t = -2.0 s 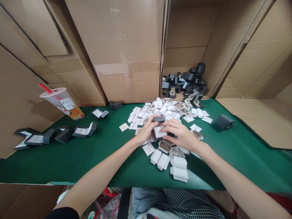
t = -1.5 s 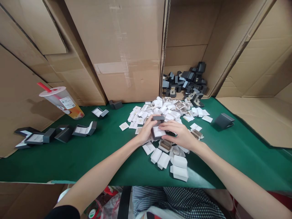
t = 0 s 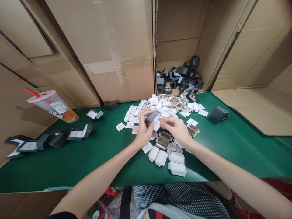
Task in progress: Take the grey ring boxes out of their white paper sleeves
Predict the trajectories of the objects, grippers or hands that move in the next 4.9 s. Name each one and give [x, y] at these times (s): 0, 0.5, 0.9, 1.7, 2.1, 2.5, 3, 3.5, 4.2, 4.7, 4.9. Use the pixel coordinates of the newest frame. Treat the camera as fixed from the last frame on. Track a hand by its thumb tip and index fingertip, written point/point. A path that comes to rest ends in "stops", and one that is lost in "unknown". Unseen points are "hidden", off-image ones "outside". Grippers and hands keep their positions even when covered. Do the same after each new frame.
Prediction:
grey ring box with white lining: [153, 119] [154, 119] [155, 122] [157, 123] [155, 122] [155, 123] [154, 124] [154, 124] [159, 123] stops
left hand: [154, 121]/[152, 113] [156, 121]/[154, 113] [158, 123]/[155, 114] [158, 125]/[156, 118] [159, 123]/[151, 114] [156, 122]/[152, 113] [153, 120]/[154, 115] [151, 121]/[154, 115] [156, 130]/[159, 117] [160, 122]/[157, 116] [159, 122]/[157, 117]
right hand: [160, 123]/[159, 124] [160, 122]/[161, 121] [160, 122]/[159, 123] [159, 122]/[156, 122] [159, 121]/[159, 123] [158, 122]/[161, 124] [161, 125]/[157, 125] [159, 128]/[154, 128] [161, 126]/[157, 129] [162, 121]/[166, 121] [159, 121]/[161, 119]

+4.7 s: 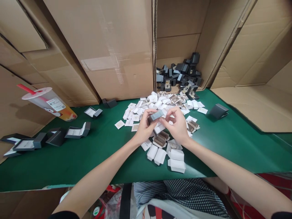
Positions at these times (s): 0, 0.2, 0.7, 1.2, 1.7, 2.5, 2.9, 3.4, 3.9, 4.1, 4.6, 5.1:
grey ring box with white lining: [157, 120] [157, 120] [157, 121] [147, 115] [143, 116] [150, 117] [155, 119] [159, 119] [155, 120] [158, 122] [159, 122] [167, 122]
flat white lid card: hidden hidden hidden hidden hidden [199, 105] [195, 115] [181, 108] [171, 108] [169, 108] [169, 110] [167, 115]
left hand: [159, 120]/[157, 114] [159, 119]/[157, 114] [161, 123]/[158, 114] [150, 112]/[148, 107] [146, 113]/[145, 108] [152, 121]/[150, 108] [154, 125]/[153, 110] [158, 121]/[158, 111] [153, 114]/[160, 113] [156, 116]/[161, 114] [155, 120]/[161, 114] [163, 117]/[166, 113]
right hand: [161, 119]/[165, 118] [159, 118]/[160, 117] [158, 119]/[156, 117] [170, 111]/[166, 113] [197, 113]/[196, 107] [201, 110]/[201, 105] [194, 117]/[196, 112] [184, 109]/[180, 108] [175, 112]/[170, 106] [174, 111]/[169, 107] [171, 111]/[168, 109] [170, 115]/[163, 112]

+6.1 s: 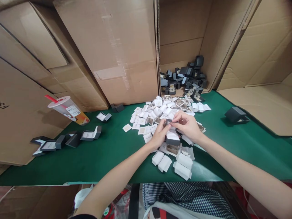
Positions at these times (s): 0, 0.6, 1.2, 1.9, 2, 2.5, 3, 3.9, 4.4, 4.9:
grey ring box with white lining: [172, 133] [171, 131] [163, 122] [162, 124] [163, 124] [163, 124] [163, 124] [158, 121] [161, 121] [163, 126]
left hand: [173, 124]/[170, 124] [170, 125]/[167, 125] [163, 123]/[164, 117] [164, 124]/[165, 117] [165, 124]/[166, 118] [165, 123]/[166, 118] [164, 123]/[166, 119] [160, 119]/[158, 112] [170, 125]/[167, 114] [169, 127]/[167, 120]
right hand: [171, 123]/[174, 124] [173, 126]/[172, 120] [168, 124]/[166, 125] [166, 126]/[165, 128] [165, 126]/[164, 128] [164, 125]/[166, 127] [164, 125]/[167, 128] [166, 122]/[168, 124] [172, 118]/[171, 119] [171, 120]/[168, 119]

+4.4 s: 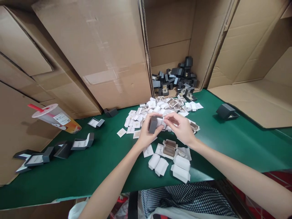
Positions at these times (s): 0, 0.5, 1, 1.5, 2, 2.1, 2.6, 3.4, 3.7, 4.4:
grey ring box with white lining: [155, 124] [157, 129] [157, 128] [158, 129] [155, 129] [153, 127] [155, 127] [153, 125] [154, 126] [157, 127]
left hand: [164, 127]/[161, 116] [164, 129]/[160, 122] [163, 128]/[160, 121] [161, 129]/[161, 123] [159, 129]/[158, 122] [159, 128]/[157, 120] [162, 127]/[159, 119] [162, 124]/[159, 119] [162, 126]/[160, 121] [163, 129]/[158, 120]
right hand: [166, 120]/[165, 121] [165, 122]/[162, 121] [164, 122]/[162, 120] [164, 123]/[161, 125] [163, 126]/[161, 129] [163, 125]/[160, 127] [164, 122]/[162, 122] [164, 122]/[159, 121] [163, 123]/[159, 122] [163, 123]/[162, 126]

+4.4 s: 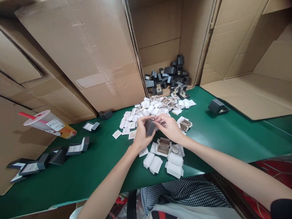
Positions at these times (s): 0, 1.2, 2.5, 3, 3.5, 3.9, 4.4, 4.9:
grey ring box with white lining: [150, 127] [150, 123] [153, 123] [155, 121] [131, 133] [114, 136] [93, 140] [93, 140]
unlined grey ring box: [218, 107] [218, 107] [218, 107] [218, 107] [218, 107] [218, 107] [213, 106] [208, 106]
white folded paper sleeve: [153, 162] [153, 162] [153, 162] [153, 162] [153, 162] [153, 162] [152, 165] [164, 154]
white folded paper sleeve: [175, 165] [175, 165] [175, 165] [175, 165] [175, 165] [175, 165] [175, 165] [177, 153]
left hand: [156, 129]/[150, 120] [147, 120]/[149, 118] [153, 122]/[152, 122] [157, 124]/[154, 119] [128, 138]/[128, 132] [96, 139]/[95, 131] [155, 162]/[161, 152] [172, 161]/[182, 151]
right hand: [156, 123]/[155, 125] [155, 124]/[152, 124] [154, 122]/[157, 119] [155, 121]/[157, 118] [167, 110]/[168, 108] [168, 110]/[169, 109] [195, 105]/[199, 98] [200, 107]/[198, 106]

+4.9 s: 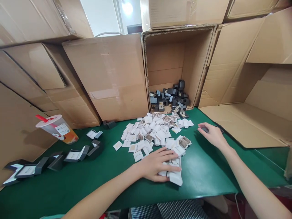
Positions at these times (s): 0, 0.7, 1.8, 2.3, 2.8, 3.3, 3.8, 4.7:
unlined grey ring box: [206, 129] [207, 124] [206, 132] [206, 132] [207, 132] [178, 131] [171, 135] [174, 135]
left hand: [171, 181]/[180, 171] [165, 132]/[166, 136] [163, 134]/[173, 125] [196, 122]/[206, 114] [207, 130]/[212, 129] [178, 123]/[175, 123] [168, 128]/[167, 127] [175, 135]/[174, 129]
right hand: [199, 129]/[197, 127] [201, 124]/[203, 122] [181, 143]/[176, 136] [183, 141]/[184, 140] [184, 142]/[180, 142] [183, 130]/[180, 128] [184, 129]/[183, 124] [186, 133]/[186, 132]

